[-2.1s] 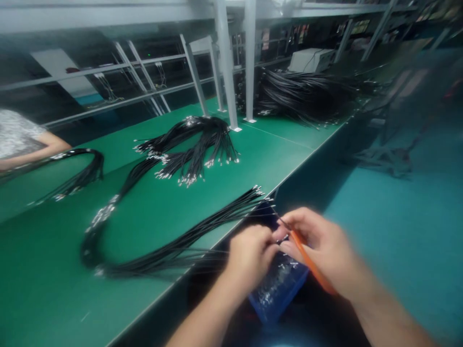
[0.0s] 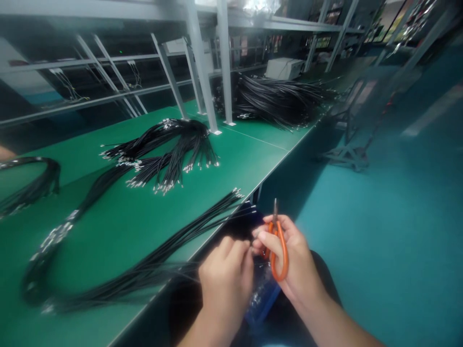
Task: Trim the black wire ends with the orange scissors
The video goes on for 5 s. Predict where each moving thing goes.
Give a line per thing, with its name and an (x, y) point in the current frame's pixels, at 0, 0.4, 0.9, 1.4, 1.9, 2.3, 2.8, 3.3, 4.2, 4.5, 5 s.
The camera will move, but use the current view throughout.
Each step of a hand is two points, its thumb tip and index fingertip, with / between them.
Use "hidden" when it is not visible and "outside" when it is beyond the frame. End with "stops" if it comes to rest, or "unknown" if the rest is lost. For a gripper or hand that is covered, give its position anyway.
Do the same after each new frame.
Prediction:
orange scissors: (277, 243) (274, 243) (271, 243) (269, 244) (264, 252) (264, 252) (264, 247) (263, 246) (271, 251) (276, 260) (262, 266)
black wire: (252, 244) (252, 248) (246, 246) (248, 247) (243, 249) (238, 247) (242, 240) (238, 240) (239, 249) (235, 247) (236, 255)
left hand: (247, 249)/(252, 251) (248, 253)/(253, 257) (247, 249)/(246, 256) (247, 253)/(249, 260) (244, 246)/(244, 251) (239, 240)/(241, 243) (230, 243)/(240, 235) (238, 248)/(241, 252) (239, 253)/(239, 259) (234, 253)/(232, 260) (235, 260)/(232, 265)
right hand: (258, 230)/(268, 221) (254, 233)/(264, 222) (252, 231)/(263, 220) (253, 233)/(263, 225) (243, 242)/(253, 230) (246, 242)/(252, 230) (247, 237)/(252, 226) (245, 232)/(252, 224) (244, 234)/(256, 226) (250, 240)/(260, 226) (241, 250)/(244, 243)

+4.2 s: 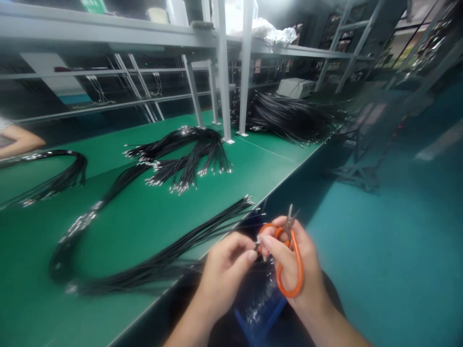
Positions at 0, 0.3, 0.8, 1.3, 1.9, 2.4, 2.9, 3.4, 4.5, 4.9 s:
orange scissors: (288, 251) (294, 258) (281, 263) (291, 258) (272, 257) (287, 257) (282, 253) (284, 253) (269, 258) (280, 255)
black wire: (257, 247) (253, 245) (255, 251) (251, 243) (252, 242) (252, 239) (255, 241) (256, 241) (254, 244) (246, 238)
left hand: (257, 251)/(256, 257) (253, 250)/(250, 257) (254, 256)/(250, 261) (253, 252)/(247, 258) (254, 249)/(248, 255) (254, 245)/(246, 255) (257, 247)/(251, 259) (257, 247)/(250, 258) (254, 252)/(248, 257) (246, 244)/(245, 248)
right hand: (263, 234)/(274, 228) (269, 239)/(279, 227) (259, 247)/(265, 240) (267, 239)/(278, 229) (257, 245)/(262, 231) (269, 238)/(275, 228) (260, 232)/(268, 224) (260, 234)/(270, 224) (258, 246)/(262, 236) (273, 245)/(274, 237)

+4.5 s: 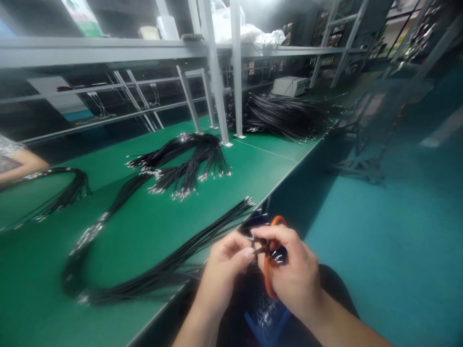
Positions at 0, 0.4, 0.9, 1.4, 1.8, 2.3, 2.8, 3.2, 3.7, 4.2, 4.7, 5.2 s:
orange scissors: (268, 257) (279, 254) (274, 279) (276, 280) (279, 279) (280, 284) (280, 283) (282, 285) (293, 251) (290, 252) (302, 268) (296, 263)
black wire: (253, 245) (246, 239) (247, 241) (250, 242) (251, 242) (251, 243) (253, 242) (254, 238) (263, 240) (264, 242) (256, 236) (258, 242)
left hand: (255, 252)/(249, 258) (246, 246)/(246, 250) (248, 245)/(248, 245) (252, 247)/(252, 248) (253, 249)/(253, 251) (251, 247)/(252, 249) (252, 246)/(253, 249) (251, 242)/(253, 245) (260, 245)/(260, 253) (261, 248)/(264, 255) (257, 243)/(249, 249) (259, 248)/(253, 254)
right hand: (258, 247)/(259, 236) (273, 245)/(272, 236) (250, 272)/(252, 267) (249, 268)/(254, 263) (251, 269)/(257, 269) (256, 278)/(258, 270) (255, 273)/(260, 271) (262, 285)/(265, 274) (270, 236)/(280, 227) (266, 236)/(277, 226) (277, 277)/(270, 263) (279, 270)/(268, 265)

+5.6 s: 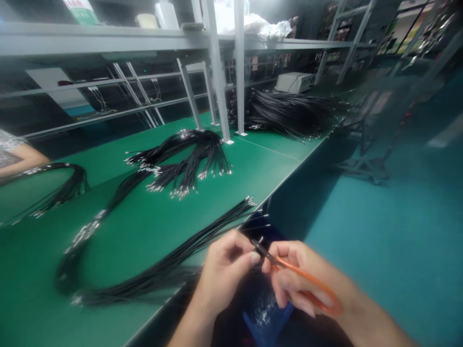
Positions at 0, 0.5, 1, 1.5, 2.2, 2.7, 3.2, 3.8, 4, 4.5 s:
orange scissors: (294, 272) (291, 261) (307, 243) (310, 252) (300, 253) (292, 257) (289, 254) (286, 250) stops
black wire: (258, 247) (273, 258) hidden hidden hidden hidden hidden hidden hidden hidden
black wire: hidden hidden (262, 226) (278, 246) (270, 248) (267, 247) (262, 246) (257, 239) stops
left hand: (260, 255)/(253, 261) (269, 265)/(271, 265) (249, 233)/(255, 227) (275, 252)/(272, 261) (269, 255)/(271, 262) (266, 244)/(264, 253) (260, 241)/(257, 250) (251, 249)/(255, 237) (257, 249)/(260, 252) (257, 249)/(255, 254)
right hand: (272, 280)/(267, 270) (274, 246)/(277, 234) (284, 230)/(295, 221) (284, 238)/(296, 227) (279, 240)/(285, 231) (270, 243)/(277, 234) (268, 242)/(273, 231) (267, 238)/(271, 228) (265, 236)/(270, 227) (267, 234)/(276, 225)

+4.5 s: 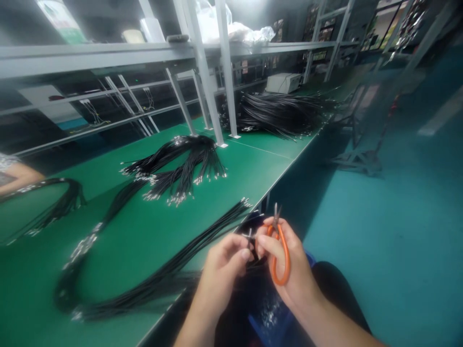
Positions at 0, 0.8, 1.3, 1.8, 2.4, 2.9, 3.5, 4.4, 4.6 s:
orange scissors: (279, 247) (263, 252) (266, 288) (274, 280) (281, 283) (279, 280) (293, 264) (299, 250) (299, 250)
black wire: (250, 240) (250, 243) (239, 238) (246, 239) (248, 238) (251, 240) (269, 253) hidden hidden
left hand: (251, 249)/(250, 254) (254, 249)/(254, 254) (241, 242)/(240, 246) (249, 244)/(249, 248) (249, 242)/(249, 244) (251, 243)/(253, 248) (262, 252)/(265, 255) (272, 249)/(269, 254) (271, 250)/(272, 257)
right hand: (260, 234)/(269, 224) (253, 247)/(252, 238) (250, 280)/(252, 260) (247, 260)/(253, 265) (258, 272)/(263, 276) (252, 264)/(262, 267) (273, 253)/(282, 241) (277, 239)/(286, 227) (276, 237)/(288, 227)

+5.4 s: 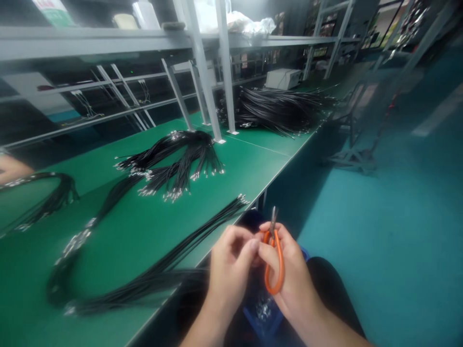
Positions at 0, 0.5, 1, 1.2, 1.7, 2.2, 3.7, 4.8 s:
orange scissors: (273, 252) (274, 252) (273, 246) (275, 244) (274, 246) (263, 252) (269, 283) (275, 279)
black wire: (258, 241) (253, 243) (251, 245) (246, 241) (244, 239) (247, 245) (236, 233) (242, 234)
left hand: (258, 243)/(255, 247) (251, 240)/(250, 246) (251, 251)/(252, 254) (247, 245)/(247, 253) (245, 246)/(243, 255) (243, 247)/(245, 248) (235, 237)/(238, 237) (242, 240)/(246, 241)
right hand: (254, 241)/(264, 229) (257, 241)/(263, 230) (256, 236)/(264, 224) (257, 227)/(263, 218) (252, 234)/(262, 223) (256, 240)/(254, 235) (241, 279)/(253, 272) (249, 268)/(262, 269)

